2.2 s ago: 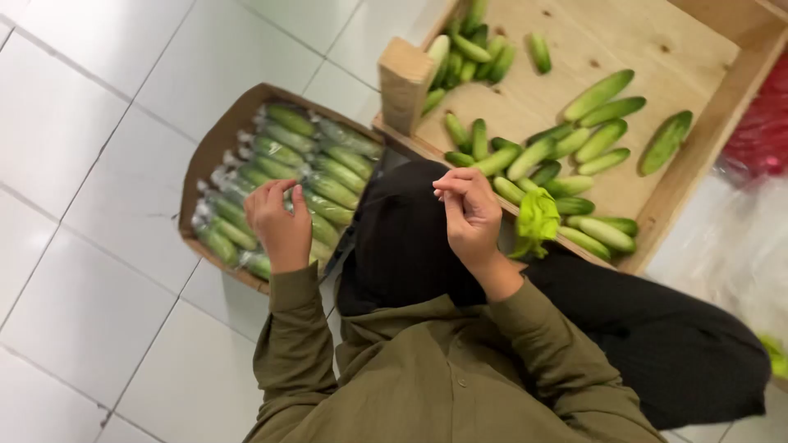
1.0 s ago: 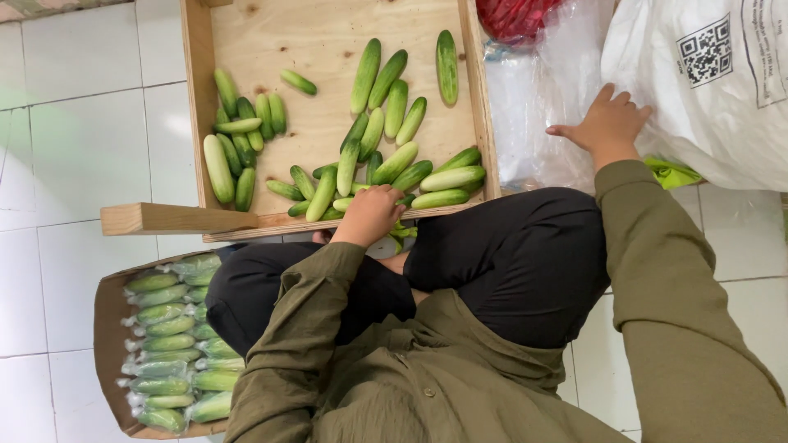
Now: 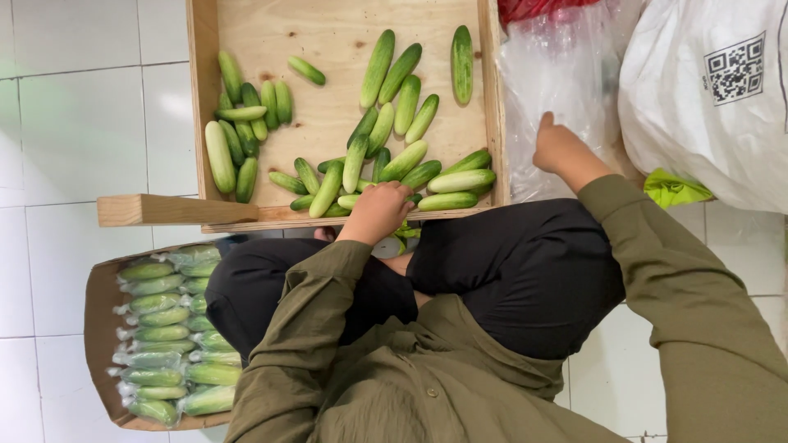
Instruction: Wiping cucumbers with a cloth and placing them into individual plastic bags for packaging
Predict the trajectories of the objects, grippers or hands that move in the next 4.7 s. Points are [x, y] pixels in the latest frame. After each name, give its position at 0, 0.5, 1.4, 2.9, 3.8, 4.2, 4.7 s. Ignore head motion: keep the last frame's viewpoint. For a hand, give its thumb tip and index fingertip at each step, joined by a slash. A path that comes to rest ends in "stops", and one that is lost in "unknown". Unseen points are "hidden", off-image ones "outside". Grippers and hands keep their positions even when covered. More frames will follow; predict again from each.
lime green cloth: [405, 228] [389, 221] [382, 215] [393, 158] [390, 190] [401, 188] [369, 188]
pale green cucumber: [355, 162] [355, 162] [358, 158] [391, 194] [382, 212] [360, 194] [359, 202]
stack of clear plastic bags: [560, 98] [541, 99] [539, 121] stops
left hand: [411, 203]/[409, 196] [386, 180]/[382, 174] [365, 169]/[347, 167] [397, 213]/[384, 176] [390, 225]/[379, 181] [373, 209]/[339, 168] [333, 197]/[369, 179]
right hand: [538, 159]/[550, 122] [493, 156]/[518, 116] [397, 227]/[390, 210] [391, 135]/[402, 157] [397, 169]/[390, 164] [409, 191]/[414, 165] [352, 211]/[381, 179]

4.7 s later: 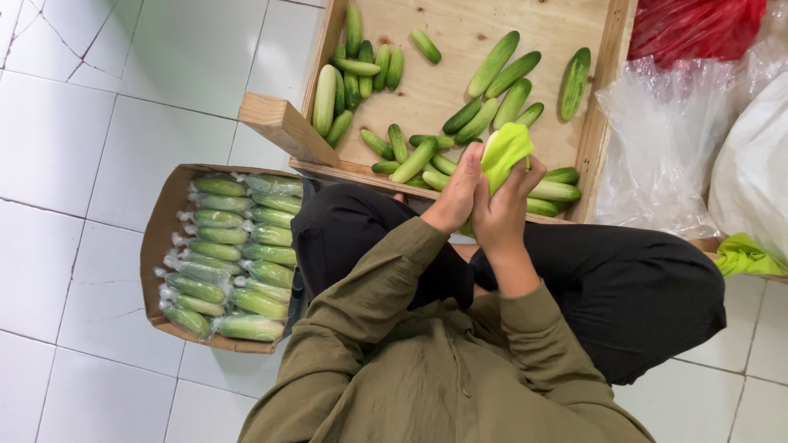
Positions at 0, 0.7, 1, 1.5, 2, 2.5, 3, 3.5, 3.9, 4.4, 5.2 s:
lime green cloth: [505, 155] [504, 150] [496, 167] [512, 151] [498, 152] [508, 150] [492, 159] [505, 133] [497, 159] [505, 145] [505, 176]
pale green cucumber: [488, 166] [476, 164] [485, 161] [499, 170] [481, 150] [490, 174] [479, 153] [484, 170] [483, 147] [488, 176] [481, 163]
left hand: [471, 153]/[505, 147] [465, 134]/[479, 133] [474, 140]/[485, 148] [505, 158]/[512, 162] [470, 129]/[487, 127] [491, 141]/[498, 146] [469, 130]/[475, 136] [482, 139]/[488, 146] [475, 135]/[484, 149] [498, 148]/[505, 155] [469, 135]/[482, 132]
right hand: [479, 173]/[517, 151] [491, 159]/[512, 147] [475, 191]/[501, 160] [530, 128]/[520, 144] [476, 170]/[506, 145] [525, 119]/[510, 133] [467, 173]/[502, 147] [507, 131]/[500, 119] [476, 168]/[508, 139] [505, 127]/[507, 134] [524, 151]/[521, 145]

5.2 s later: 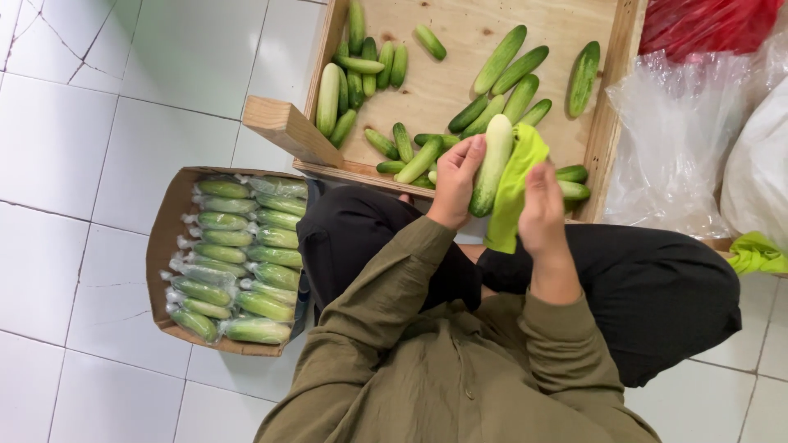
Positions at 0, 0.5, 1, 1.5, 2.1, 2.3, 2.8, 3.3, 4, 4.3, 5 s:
lime green cloth: [517, 178] [524, 152] [522, 169] [519, 170] [510, 164] [501, 172] [523, 153] [509, 153] [485, 176] [513, 148] [483, 209]
pale green cucumber: [491, 165] [503, 156] [504, 192] [503, 189] [496, 159] [485, 155] [500, 175] [497, 163] [478, 154] [481, 160] [488, 172]
left hand: [479, 136]/[493, 133] [502, 143]/[513, 162] [518, 164]/[525, 165] [505, 157]/[516, 171] [483, 140]/[496, 138] [468, 133]/[480, 146] [499, 150]/[505, 160] [491, 138]/[499, 145] [465, 135]/[475, 140] [491, 142]/[496, 150] [480, 145]/[486, 154]
right hand: [538, 154]/[533, 146] [498, 165]/[532, 134] [539, 128]/[530, 144] [505, 144]/[521, 148] [511, 152]/[506, 144] [475, 188]/[507, 158] [535, 139]/[533, 126] [495, 158]/[528, 137] [474, 185]/[507, 161] [529, 132]/[544, 113] [495, 189]/[503, 172]

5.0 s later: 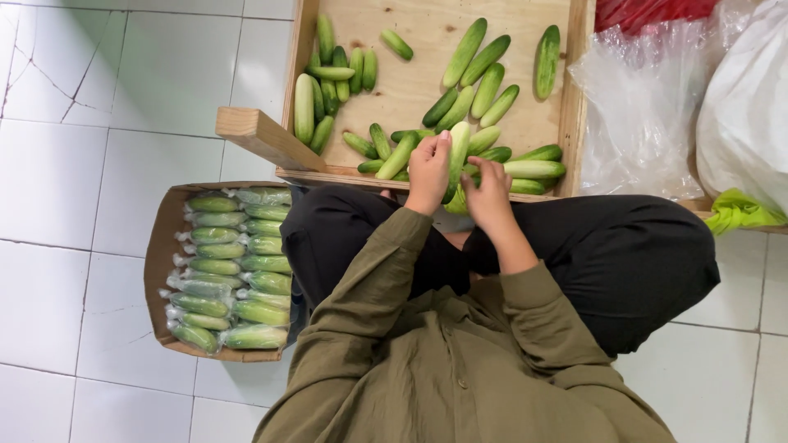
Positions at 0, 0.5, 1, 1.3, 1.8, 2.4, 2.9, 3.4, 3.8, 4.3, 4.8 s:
pale green cucumber: [456, 160] [582, 192] [602, 224] [602, 220] [634, 194] [572, 149] [556, 125] [542, 143] [564, 141] [549, 158] [510, 128]
clear plastic bag: hidden hidden hidden [647, 138] [646, 125] [528, 142] [492, 118] [476, 103] [482, 107] [478, 121] [483, 131]
left hand: [445, 135]/[452, 143] [587, 139]/[596, 146] [651, 157]/[650, 146] [649, 150]/[643, 148] [607, 150]/[616, 105] [521, 157]/[521, 143] [479, 135]/[466, 127] [458, 116]/[458, 106] [467, 126]/[461, 122] [468, 130]/[459, 119] [479, 150]/[482, 126]
right hand: [465, 176]/[471, 159] [587, 179]/[578, 178] [608, 216]/[591, 210] [606, 214]/[590, 209] [606, 190]/[626, 182] [533, 153]/[560, 142] [526, 127]/[575, 97] [516, 164]/[548, 129] [539, 161]/[561, 122] [530, 179]/[539, 133] [505, 137]/[519, 101]

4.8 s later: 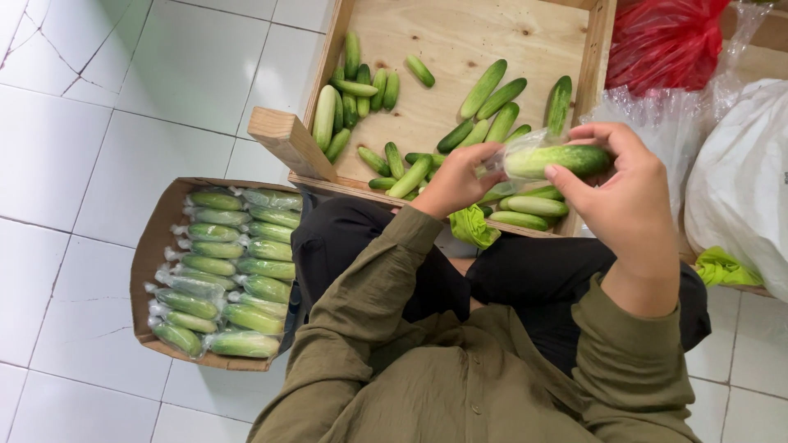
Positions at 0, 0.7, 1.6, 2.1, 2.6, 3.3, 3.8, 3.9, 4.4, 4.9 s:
pale green cucumber: [557, 161] [508, 160] [493, 171] [477, 169] [462, 165] [476, 171] [468, 190] [465, 191] [462, 187] [468, 199]
clear plastic bag: [515, 160] [506, 168] [516, 139] [473, 128] [455, 127] [456, 128] [454, 152] [452, 153] [447, 156] [468, 177]
left hand: [509, 178]/[515, 155] [520, 185]/[517, 160] [518, 169]/[511, 169] [494, 142]/[494, 135] [468, 129]/[464, 134] [474, 131]/[470, 130] [463, 123]/[473, 133] [458, 121]/[470, 132] [439, 115]/[454, 123] [479, 131]/[490, 144]
right hand: [551, 169]/[569, 137] [519, 162]/[541, 126] [586, 137]/[596, 121] [526, 181]/[530, 183] [472, 201]/[479, 206] [492, 197]/[502, 205] [476, 216]/[477, 208] [471, 217]/[472, 209] [452, 215]/[480, 194] [478, 222]/[480, 218]

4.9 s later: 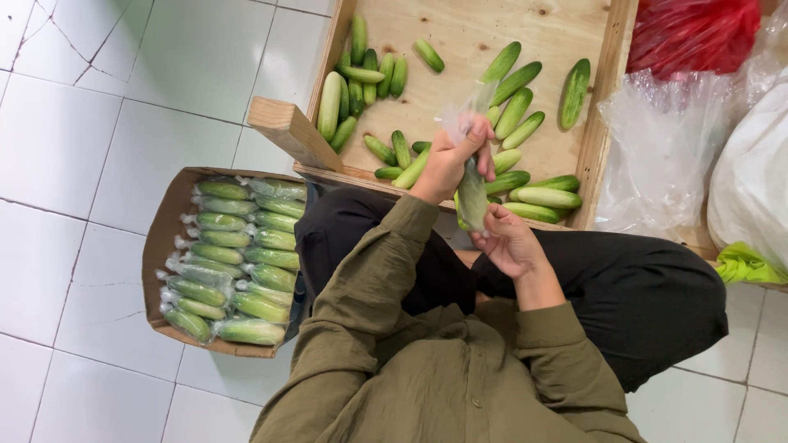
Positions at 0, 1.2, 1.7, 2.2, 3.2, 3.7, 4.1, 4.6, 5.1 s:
pale green cucumber: [472, 192] [462, 221] [457, 223] [487, 223] [559, 224] [569, 216] [555, 207] [544, 176] [541, 170]
clear plastic bag: [472, 170] [487, 183] [493, 181] [497, 180] [561, 218] [568, 212] [553, 203] [542, 174] [536, 167]
left hand: [482, 123]/[494, 135] [517, 161]/[508, 181] [523, 170]/[517, 184] [513, 165]/[504, 182] [590, 191]/[566, 191] [576, 171]/[560, 166] [559, 154]/[540, 152] [529, 150]/[508, 156] [524, 161]/[519, 162]
right hand: [483, 216]/[485, 211] [627, 86]/[625, 101] [530, 150]/[532, 139] [535, 182]/[532, 167] [557, 172]/[574, 167] [523, 186]/[523, 184] [511, 187]/[515, 184] [504, 177]/[506, 169] [526, 175]/[530, 173]

